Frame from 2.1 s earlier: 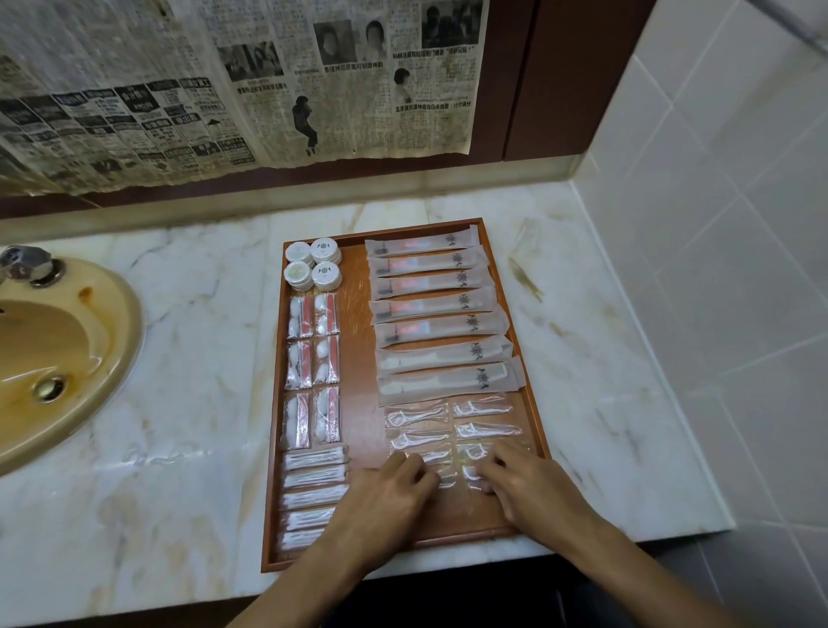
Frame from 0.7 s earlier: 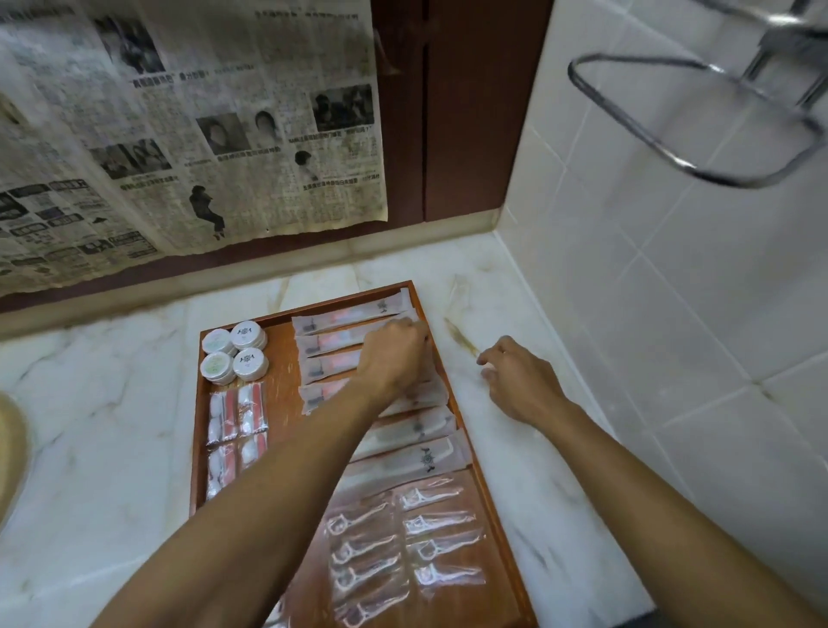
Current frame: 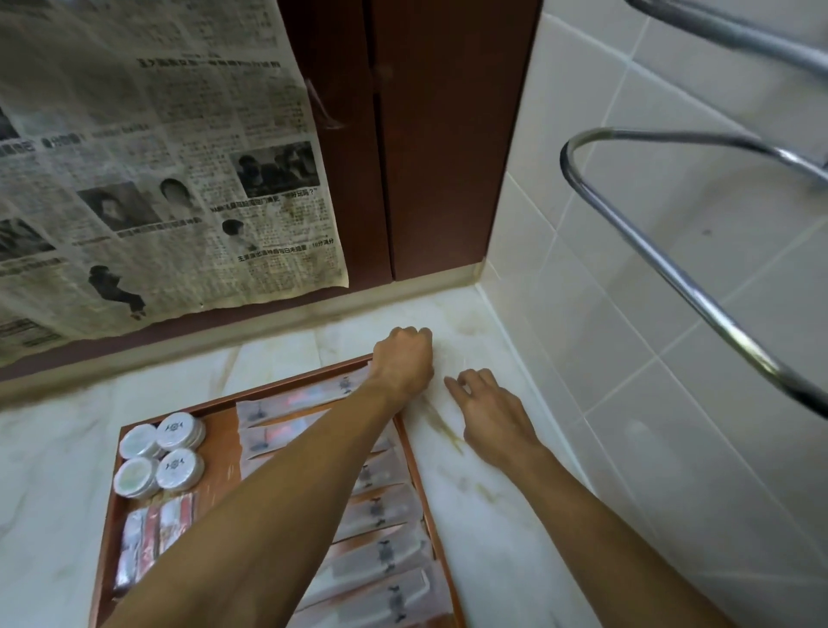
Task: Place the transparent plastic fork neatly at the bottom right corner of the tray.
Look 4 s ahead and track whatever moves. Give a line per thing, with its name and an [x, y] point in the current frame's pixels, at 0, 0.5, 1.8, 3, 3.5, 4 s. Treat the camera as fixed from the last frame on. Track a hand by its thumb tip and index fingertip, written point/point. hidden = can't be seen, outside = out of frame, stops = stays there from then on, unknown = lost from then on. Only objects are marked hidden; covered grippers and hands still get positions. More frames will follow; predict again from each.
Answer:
left hand: [423, 348]/[421, 342] [430, 355]/[431, 359] outside outside outside outside
right hand: [479, 409]/[450, 369] [481, 399]/[471, 389] outside outside outside outside

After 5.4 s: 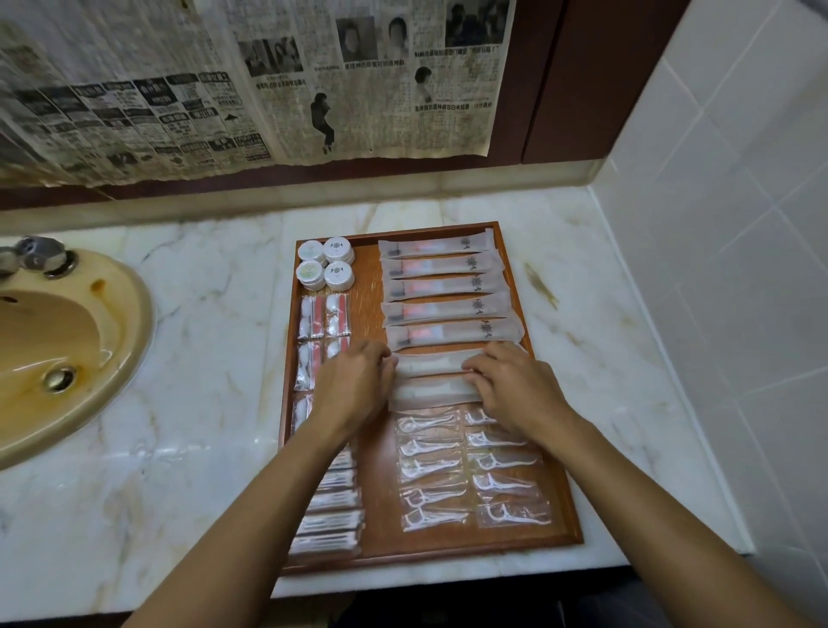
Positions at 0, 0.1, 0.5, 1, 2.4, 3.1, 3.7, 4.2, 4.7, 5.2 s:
toothbrush in frosted sleeve: [454, 333] [454, 333] [442, 333] [437, 334] [453, 337] [454, 335] stops
left hand: [393, 353]/[387, 352] [396, 339]/[388, 336] [402, 346]/[394, 347] [403, 340]/[398, 347] [405, 327]/[392, 340] [407, 327]/[397, 336] [405, 330]/[396, 335] [397, 303]/[390, 309] stops
right hand: [470, 367]/[461, 360] [456, 343]/[450, 337] [424, 325]/[410, 317] [418, 325]/[395, 331] [483, 327]/[486, 335] [498, 326]/[482, 325] [506, 342]/[501, 331] [418, 299]/[398, 294] [417, 307]/[407, 314] [435, 307]/[435, 305]

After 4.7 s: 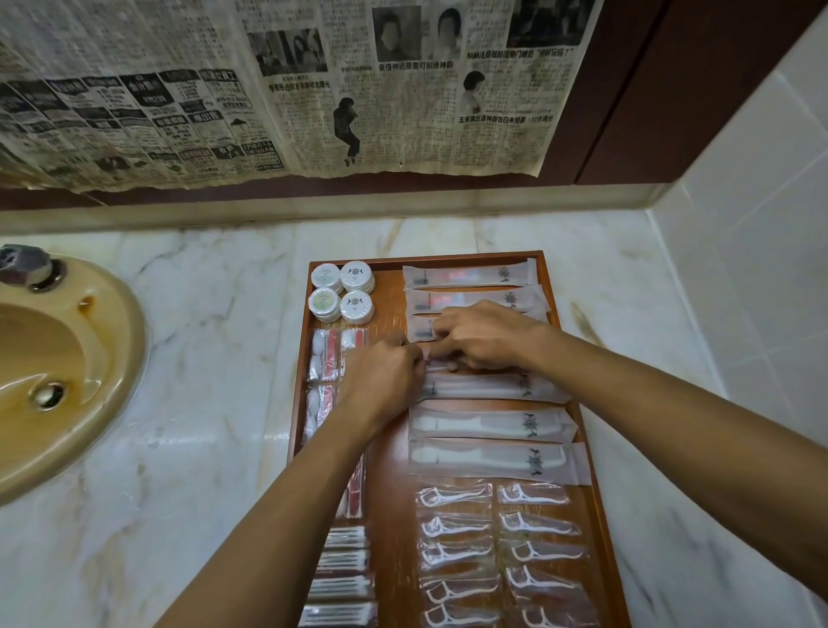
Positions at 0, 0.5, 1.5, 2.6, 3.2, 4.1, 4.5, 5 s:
left hand: [422, 353]/[415, 355] [422, 351]/[413, 355] [424, 351]/[412, 353] [415, 333]/[409, 332] [419, 325]/[414, 331] [421, 323]/[414, 330] [419, 329]/[411, 339] [418, 319]/[414, 319]
right hand: [446, 354]/[434, 359] [468, 357]/[466, 349] [472, 359]/[468, 356] [518, 354]/[510, 344] [447, 323]/[432, 323] [486, 330]/[480, 323] [515, 329]/[509, 324] [514, 324]/[502, 317]

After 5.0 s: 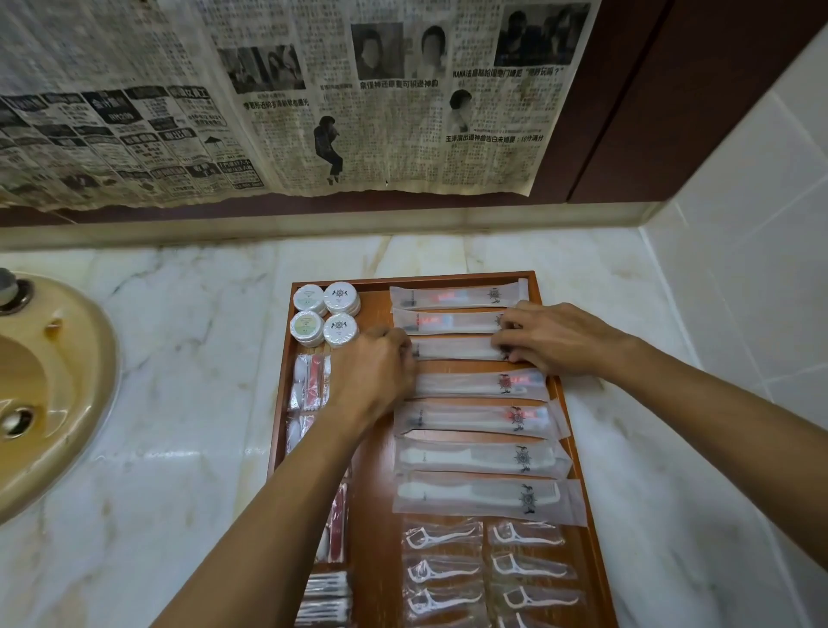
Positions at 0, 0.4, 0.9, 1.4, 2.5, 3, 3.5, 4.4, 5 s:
left hand: [405, 346]/[401, 344] [403, 317]/[396, 321] [406, 320]/[406, 316] [407, 319]/[401, 327] [408, 319]/[400, 325] [405, 317]/[400, 326] [407, 319]/[403, 319] [406, 295]/[410, 298] [407, 294]/[409, 299]
right hand: [505, 349]/[492, 341] [445, 304]/[425, 295] [422, 319]/[408, 319] [447, 319]/[437, 319] [452, 336]/[445, 323] [486, 331]/[488, 325] [497, 324]/[493, 316] [451, 292]/[444, 300] [475, 295]/[472, 299]

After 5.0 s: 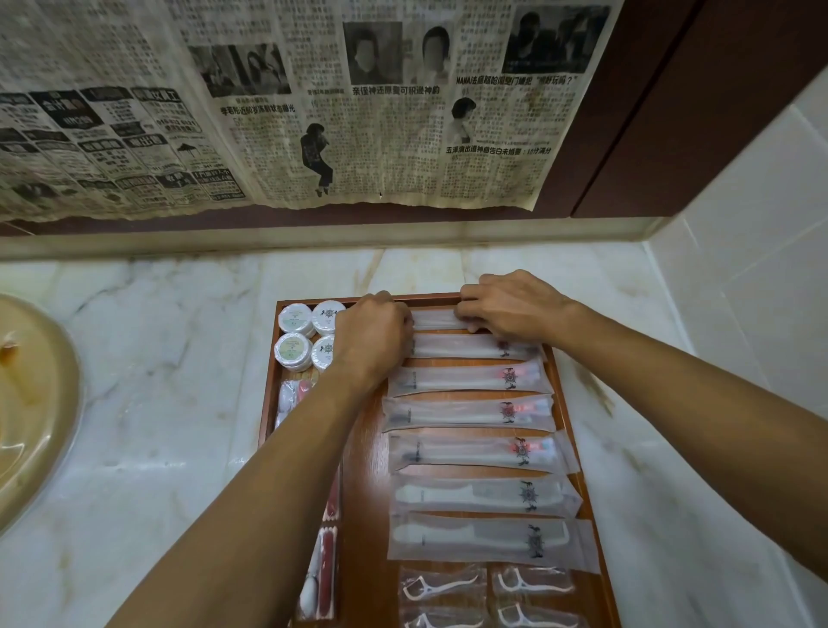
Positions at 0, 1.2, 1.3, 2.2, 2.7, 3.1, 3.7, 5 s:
left hand: [402, 314]/[405, 318] [383, 309]/[382, 324] [382, 312]/[384, 325] [401, 336]/[389, 358] [405, 335]/[394, 350] [390, 333]/[390, 346] [391, 357]/[386, 371] [387, 373]/[381, 390]
right hand: [474, 314]/[471, 318] [508, 313]/[500, 307] [514, 313]/[501, 306] [520, 333]/[508, 329] [519, 340]/[509, 334] [520, 340]/[508, 328] [533, 376]/[523, 366] [537, 404]/[530, 391]

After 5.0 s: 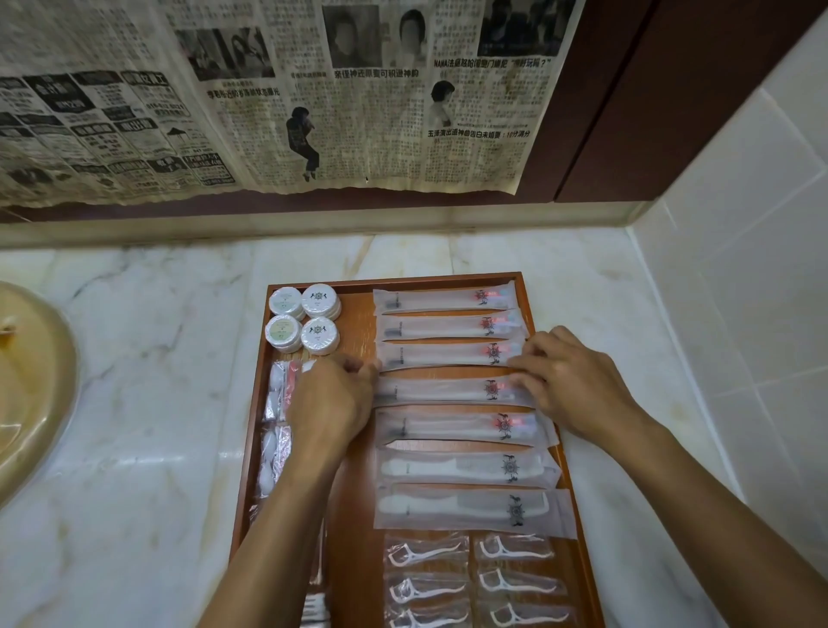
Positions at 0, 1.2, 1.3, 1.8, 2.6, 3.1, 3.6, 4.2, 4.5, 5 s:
left hand: [373, 352]/[368, 369] [373, 369]/[374, 383] [372, 368]/[373, 383] [371, 413]/[371, 428] [367, 407]/[373, 423] [370, 407]/[372, 424] [369, 408]/[371, 424] [391, 458]/[376, 465] stops
right hand: [520, 381]/[512, 369] [535, 403]/[525, 389] [534, 402]/[523, 388] [512, 433]/[506, 417] [517, 441]/[507, 419] [531, 450]/[531, 427] [534, 443]/[531, 421] [534, 487]/[533, 481] [536, 480]/[534, 470] [543, 476]/[536, 464]

